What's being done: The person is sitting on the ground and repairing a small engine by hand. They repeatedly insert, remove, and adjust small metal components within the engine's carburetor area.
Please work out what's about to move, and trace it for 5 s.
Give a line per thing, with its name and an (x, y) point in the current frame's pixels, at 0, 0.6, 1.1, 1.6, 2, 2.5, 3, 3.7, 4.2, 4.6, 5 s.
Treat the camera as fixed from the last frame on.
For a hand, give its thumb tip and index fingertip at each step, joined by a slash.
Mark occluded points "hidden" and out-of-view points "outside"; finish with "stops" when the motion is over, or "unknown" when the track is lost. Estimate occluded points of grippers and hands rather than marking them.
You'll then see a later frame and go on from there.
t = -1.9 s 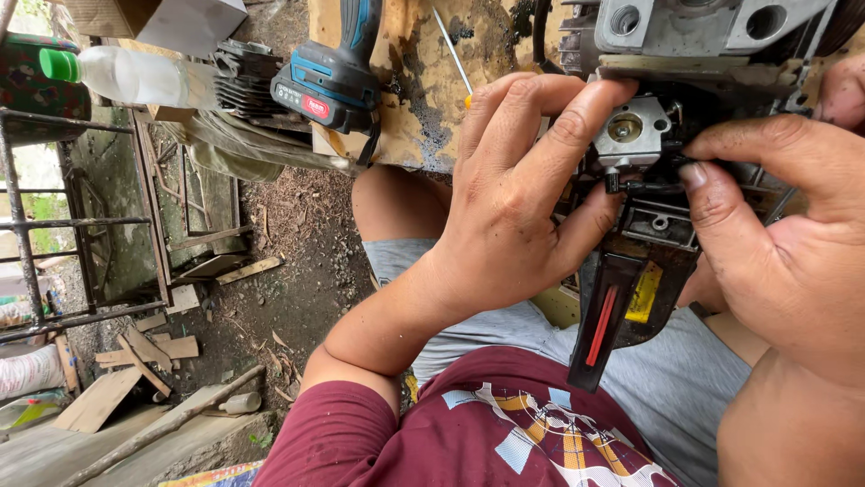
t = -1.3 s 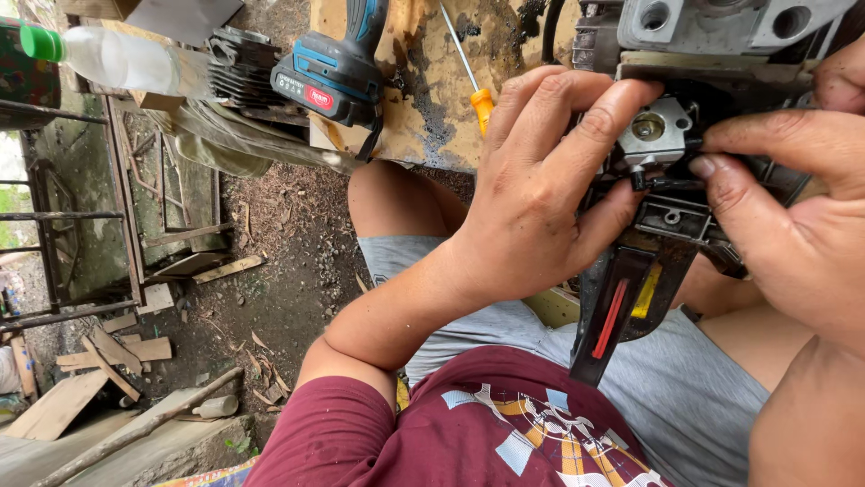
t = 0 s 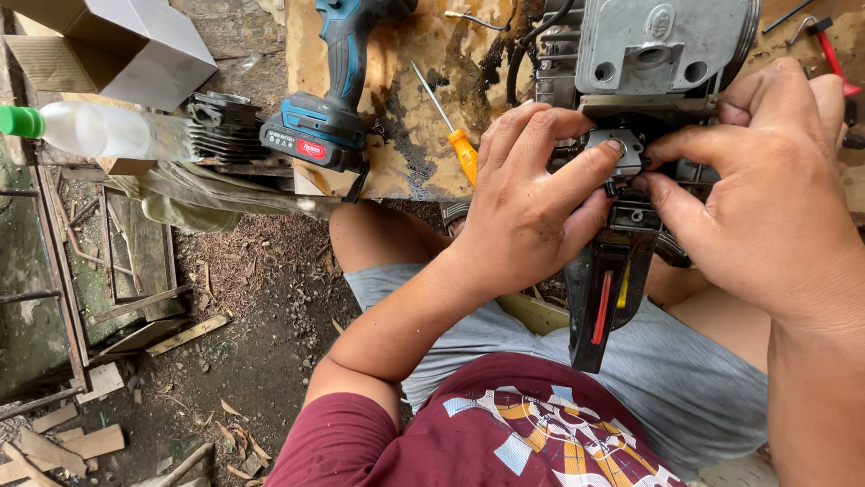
small silver carburetor: (615, 153) (613, 146) (629, 145) (620, 146) (616, 151) (633, 156) (648, 156) (621, 162) (645, 142) (633, 159) (629, 145)
left hand: (598, 196)/(613, 148) (597, 194)/(620, 138) (598, 191)/(626, 144) (596, 197)/(622, 144) (598, 195)/(627, 143) (621, 188)/(634, 131) (631, 174)/(636, 128) (575, 195)/(575, 147) (585, 169)/(585, 140) (596, 188)/(585, 150) (597, 172)/(591, 135)
right hand: (654, 189)/(661, 160) (638, 186)/(660, 157) (680, 177)/(698, 154) (666, 191)/(680, 146) (654, 188)/(669, 155) (669, 193)/(685, 163) (662, 197)/(688, 166) (670, 204)/(707, 158) (695, 187)/(726, 151) (669, 192)/(705, 162) (693, 163)/(694, 144)

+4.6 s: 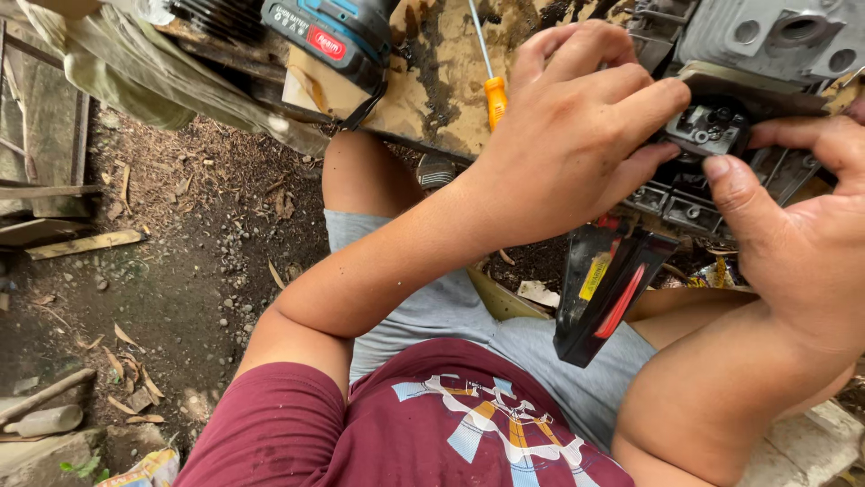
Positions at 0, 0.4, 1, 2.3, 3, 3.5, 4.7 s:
small silver carburetor: (705, 130) (710, 112) (699, 104) (711, 132) (700, 118) (705, 127) hidden
left hand: (664, 151)/(678, 99) (672, 132)/(692, 81) (658, 130)/(698, 56) (677, 138)/(705, 91) (681, 136)/(704, 96) (671, 145)/(692, 114) (689, 143)/(728, 114)
right hand: (718, 179)/(763, 155) (764, 149)/(761, 133) (774, 165)/(797, 133) (718, 181)/(735, 168) (719, 177)/(752, 135) (724, 196)/(745, 175) (730, 177)/(769, 163)

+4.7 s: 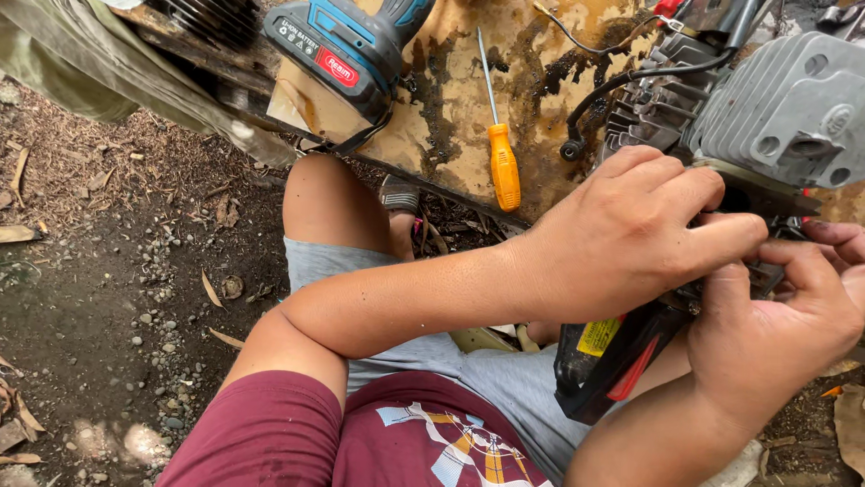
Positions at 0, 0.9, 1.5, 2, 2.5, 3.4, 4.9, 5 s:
small silver carburetor: hidden (749, 201) (738, 206) (738, 211) (740, 214) (739, 219) (761, 242) (760, 246)
left hand: (709, 243)/(748, 228) (706, 226)/(745, 185) (698, 228)/(739, 184) (697, 228)/(729, 190) (693, 234)/(729, 200) (701, 242)/(730, 188) (696, 268)/(715, 243) (697, 272)/(710, 249)
right hand: (712, 259)/(745, 252) (767, 248)/(779, 205) (762, 243)/(766, 213) (742, 257)/(747, 232) (711, 284)/(739, 242) (714, 265)/(780, 252) (760, 303)/(799, 252) (757, 303)/(796, 257)

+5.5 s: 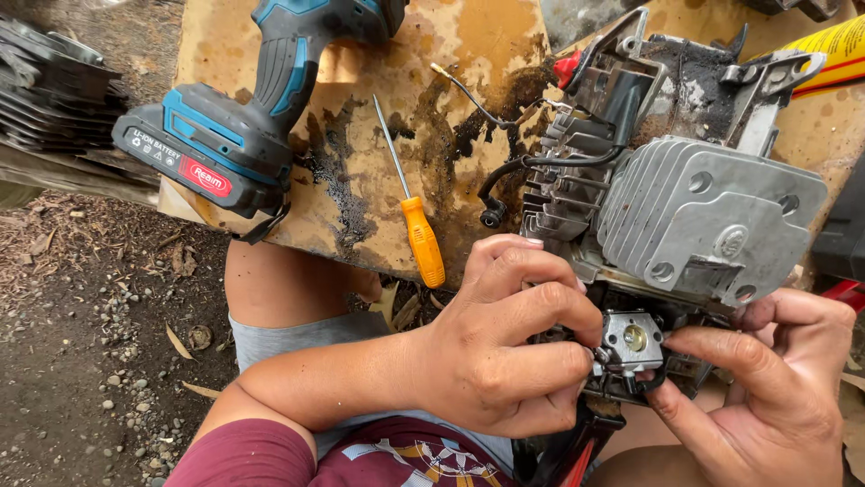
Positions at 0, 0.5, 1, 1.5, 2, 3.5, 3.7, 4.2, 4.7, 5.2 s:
small silver carburetor: (631, 342) (630, 333) (637, 328) (641, 331) (644, 332) (628, 322) (634, 320) (635, 318) (623, 342) (617, 315)
left hand: (571, 375)/(571, 371) (572, 365)/(576, 359) (591, 351)/(612, 332) (598, 367)/(615, 331) (608, 368)/(615, 334) (596, 364)/(602, 326) (605, 357)/(616, 326) (603, 355)/(616, 317) (596, 350)/(606, 314) (589, 347)/(610, 323)
right hand: (651, 378)/(681, 337) (652, 381)/(679, 328) (647, 349)/(686, 324) (656, 344)/(693, 327) (659, 365)/(694, 325) (647, 360)/(675, 363) (647, 358)/(674, 360) (645, 360)/(668, 362) (647, 361)/(665, 358) (637, 350)/(669, 321)

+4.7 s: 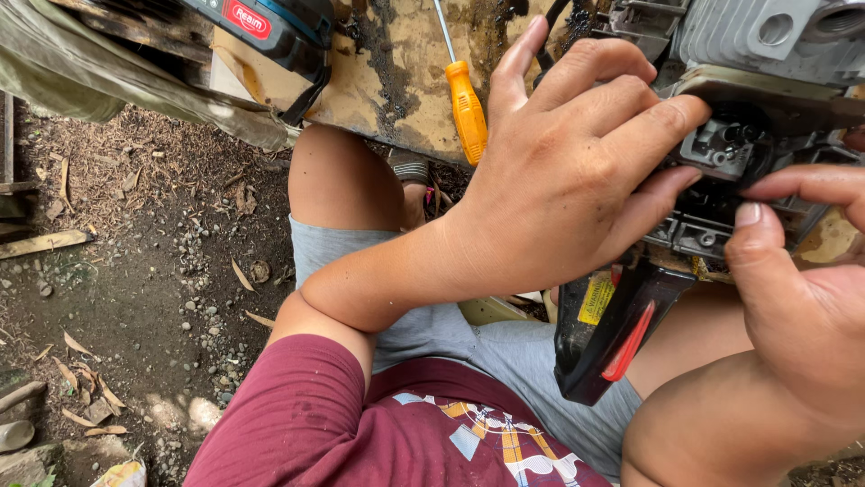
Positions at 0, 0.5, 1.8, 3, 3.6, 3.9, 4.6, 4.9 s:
small silver carburetor: (718, 149) (706, 143) (736, 160) (747, 140) (747, 127) (748, 127) (722, 121) (744, 117)
left hand: (681, 175)/(698, 109) (673, 171)/(704, 116) (671, 175)/(713, 144) (694, 153)/(727, 95) (694, 154)/(726, 93) (702, 152)/(710, 110) (693, 157)/(712, 95) (695, 147)/(711, 89)
right hand: (735, 231)/(759, 225) (726, 207)/(770, 161) (738, 219)/(801, 170) (758, 186)/(799, 160) (759, 163)/(792, 147) (763, 162)/(786, 155) (747, 180)/(763, 153) (845, 160)/(832, 145)

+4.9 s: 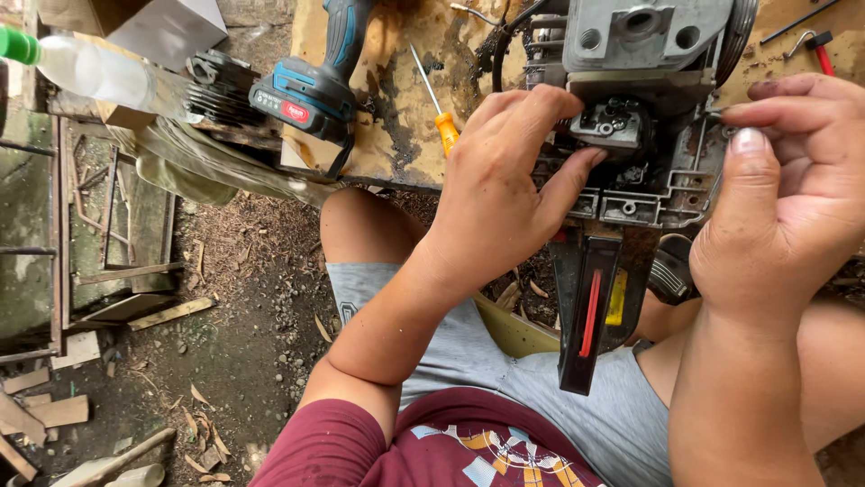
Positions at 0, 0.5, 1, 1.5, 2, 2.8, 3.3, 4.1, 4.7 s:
small silver carburetor: (608, 124) (610, 122) (614, 127) (615, 129) (618, 125) (616, 125) (617, 132) (606, 138) (613, 144)
left hand: (588, 151)/(573, 111) (590, 151)/(579, 104) (598, 158)/(586, 105) (597, 158)/(591, 105) (604, 154)/(593, 101) (600, 158)/(589, 103) (599, 163)/(589, 115) (590, 171)/(576, 127) (596, 174)/(591, 130)
right hand: (747, 145)/(734, 135) (766, 136)/(774, 131) (778, 123)/(780, 122) (783, 117)/(785, 116) (778, 119)/(778, 127) (757, 127)/(761, 121) (645, 154)/(658, 123) (688, 148)/(688, 115) (664, 170)/(675, 137)

